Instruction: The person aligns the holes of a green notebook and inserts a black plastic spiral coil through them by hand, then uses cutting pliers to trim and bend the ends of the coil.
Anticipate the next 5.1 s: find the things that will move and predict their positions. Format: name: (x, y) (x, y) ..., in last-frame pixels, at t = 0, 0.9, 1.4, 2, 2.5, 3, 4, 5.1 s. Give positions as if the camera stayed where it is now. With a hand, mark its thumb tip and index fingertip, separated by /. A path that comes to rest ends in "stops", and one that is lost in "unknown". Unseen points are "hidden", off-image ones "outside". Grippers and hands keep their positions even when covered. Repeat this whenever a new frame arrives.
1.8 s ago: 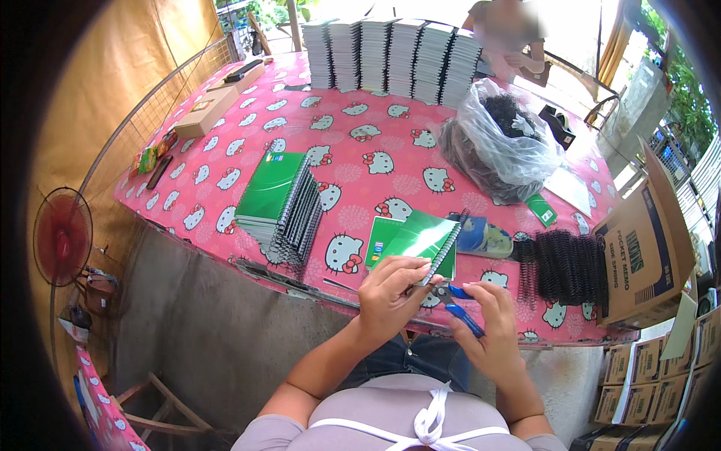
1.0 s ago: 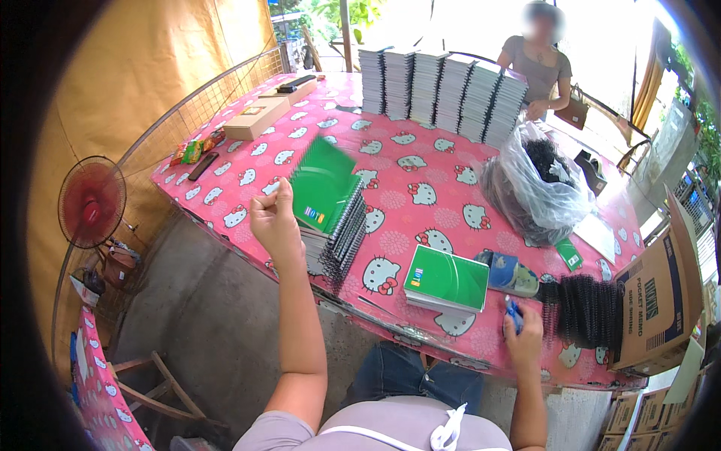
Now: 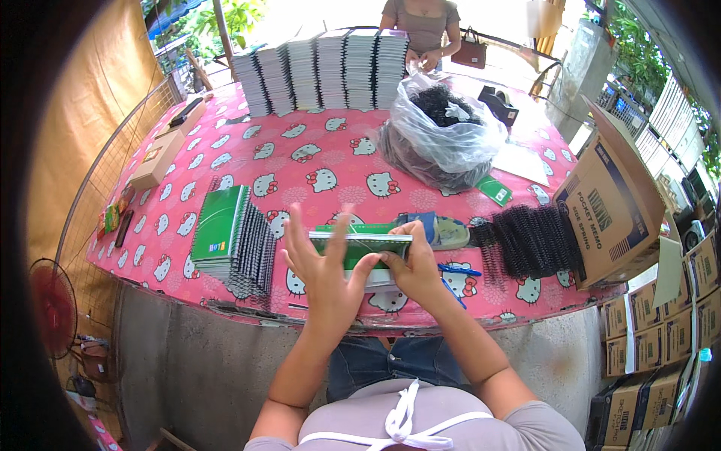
blue and green slipper: (436, 232) (436, 232) (436, 232) (436, 232) (436, 232) (436, 232) (451, 185) (405, 185)
black plastic spiral coil: hidden (504, 217) (440, 238) (428, 236) (399, 224) (391, 227) (389, 235) (377, 231)
left hand: (366, 252)/(340, 213) (389, 241)/(384, 229) (391, 241)/(385, 232) (389, 242)/(380, 230) (383, 245)/(386, 227) (381, 247)/(383, 229) (392, 245)/(375, 228) (339, 241)/(330, 217)
right hand: (379, 260)/(391, 236) (500, 228)/(501, 219) (427, 244)/(427, 226) (411, 241)/(413, 230) (393, 240)/(406, 226) (394, 235)/(406, 233) (444, 207)/(446, 187) (426, 209)/(429, 186)

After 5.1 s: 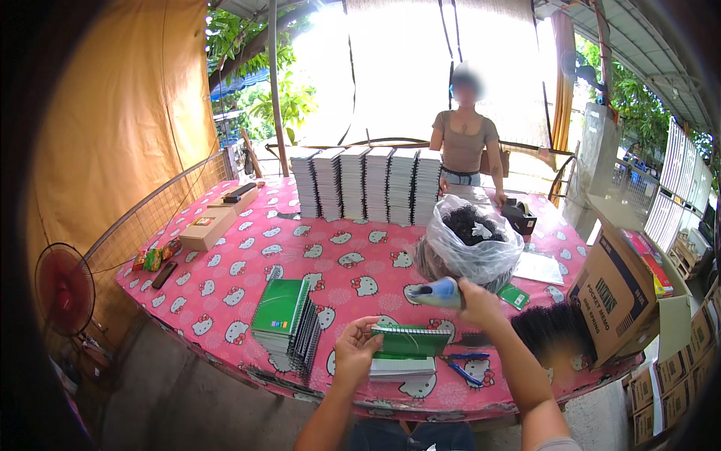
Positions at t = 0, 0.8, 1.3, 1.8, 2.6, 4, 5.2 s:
blue and green slipper: (439, 294) (458, 327) stops
green notebook: (411, 341) (401, 342) (396, 342) (394, 343) (383, 336) (374, 327) (274, 306)
black plastic spiral coil: (415, 329) (396, 329) (394, 330) (390, 335) (382, 330) hidden hidden
left hand: (383, 335)/(377, 316) (388, 336)/(383, 328) (396, 341)/(391, 329) (397, 342)/(390, 327) (379, 344)/(372, 328) (367, 347)/(351, 339) (226, 340)/(221, 331)
right hand: (455, 314)/(458, 295) (398, 366)/(415, 321) (407, 337)/(413, 332) (397, 358)/(409, 336) (379, 347)/(391, 332) (388, 354)/(371, 338) (377, 298)/(394, 284)

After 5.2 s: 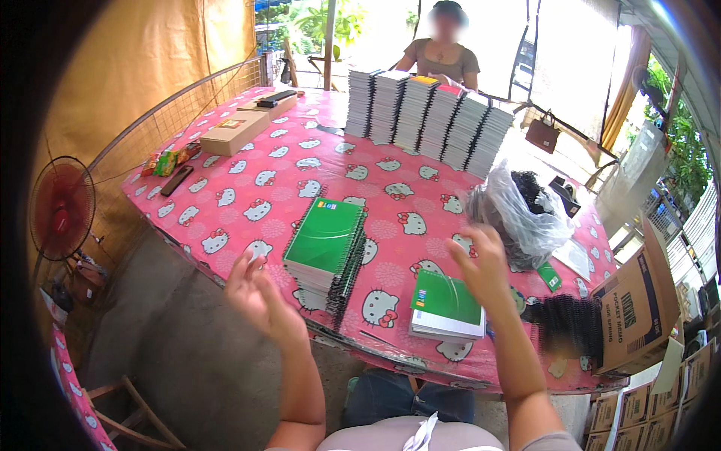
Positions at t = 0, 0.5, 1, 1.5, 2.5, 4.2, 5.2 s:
green notebook: (447, 298) (467, 300) (468, 299) (479, 296) (479, 297) (492, 303) (480, 304)
left hand: (260, 275)/(252, 259) (425, 286)/(414, 268) (426, 304)/(419, 284) (425, 303)/(429, 280) (444, 289)/(436, 278) (450, 289)/(437, 251) (483, 298)/(478, 290)
right hand: (447, 246)/(463, 233) (484, 303)/(494, 297) (484, 302)/(494, 299) (491, 306)/(503, 296) (492, 304)/(503, 291) (505, 310)/(520, 297) (528, 309)/(533, 309)

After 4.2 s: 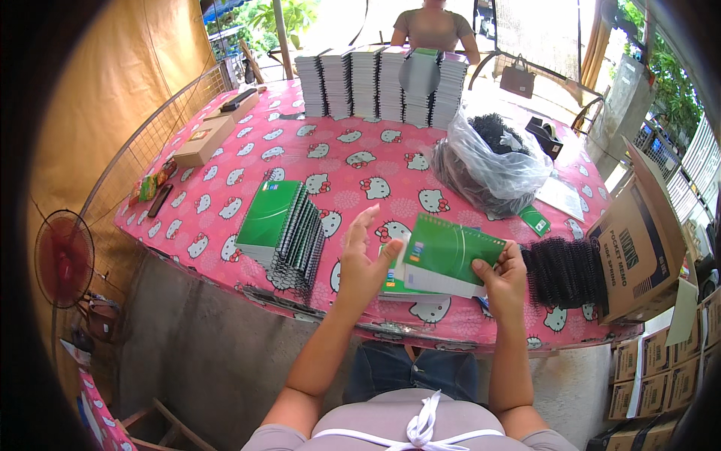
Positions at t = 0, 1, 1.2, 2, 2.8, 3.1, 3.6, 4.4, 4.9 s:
blue and green slipper: (485, 241) (485, 241) (485, 241) (485, 241) (485, 241) (487, 216) (495, 209) (484, 234) (481, 236)
green notebook: (453, 255) (436, 257) (434, 260) (430, 259) (432, 262) (436, 260) (432, 264) (432, 252) (419, 262)
black plastic spiral coil: hidden (522, 278) (523, 261) (475, 258) (464, 260) (460, 256) (441, 252) (443, 243) (440, 264)
left hand: (401, 246)/(380, 209) (438, 250)/(432, 243) (438, 249)/(431, 241) (443, 259)/(434, 246) (441, 263)/(436, 250) (445, 263)/(436, 247) (429, 257)/(417, 233) (419, 255)/(414, 239) (432, 292)/(426, 282)
right hand: (471, 260)/(487, 244) (512, 257)/(518, 256) (522, 255)/(525, 251) (465, 261)/(472, 245) (485, 244)/(489, 230) (492, 240)/(496, 223) (483, 238)/(482, 218) (489, 259)/(504, 242) (467, 314)/(478, 290)

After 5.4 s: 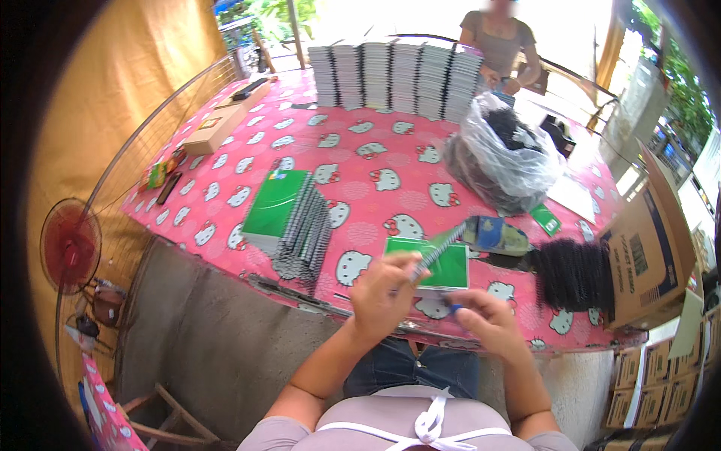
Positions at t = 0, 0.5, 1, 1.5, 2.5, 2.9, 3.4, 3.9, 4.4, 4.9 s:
blue-handled cutting pliers: (455, 306) (508, 301) stops
blue and green slipper: (493, 236) (493, 236) (493, 236) (493, 236) (493, 236) (493, 236) (493, 236) (493, 236) (479, 229) (493, 224)
green notebook: (431, 254) (275, 191) (284, 195) (276, 194) stops
green notebook: (439, 267) (439, 267) (444, 260) (438, 258) (461, 257) (462, 259) (461, 258) (452, 267) (478, 276) (492, 283)
black plastic spiral coil: (437, 251) (253, 184) hidden hidden hidden hidden hidden hidden hidden hidden
black plastic spiral coil: hidden hidden hidden hidden (514, 251) (492, 263) (465, 252) (441, 243) hidden hidden
left hand: (411, 266)/(400, 268) (248, 203)/(244, 196) (250, 209)/(250, 204) (411, 254)/(399, 217) (452, 257)/(446, 241) (455, 259)/(449, 247) (445, 259)/(443, 244) (428, 248)/(426, 231) (444, 252)/(439, 232) (455, 249)/(439, 232)
right hand: (466, 307)/(462, 298) (490, 257)/(501, 248) (473, 252)/(488, 245) (433, 260)/(448, 244) (514, 256)/(516, 242) (479, 263)/(480, 250) (461, 256)/(471, 247) (440, 251)/(450, 237) (495, 246)/(504, 233) (494, 241)/(505, 220)

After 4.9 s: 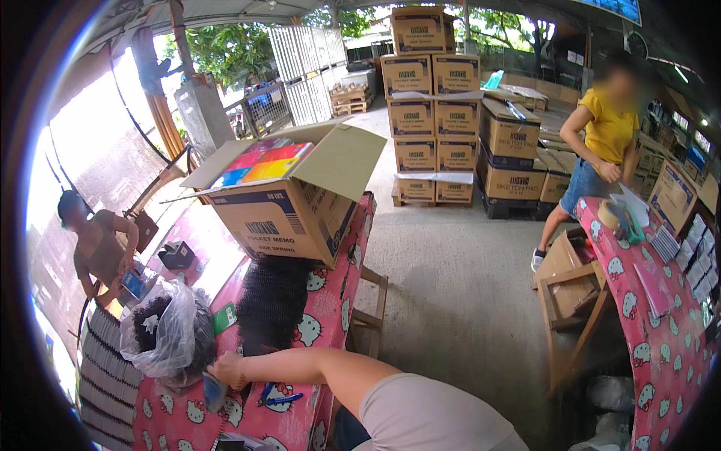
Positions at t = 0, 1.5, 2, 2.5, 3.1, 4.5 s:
blue and green slipper: (214, 390) (215, 423) outside stops
green notebook: (231, 444) outside outside outside hidden hidden
black plastic spiral coil: hidden (221, 438) outside outside hidden hidden
right hand: (227, 393)/(210, 379) (228, 406)/(215, 399) outside outside unknown

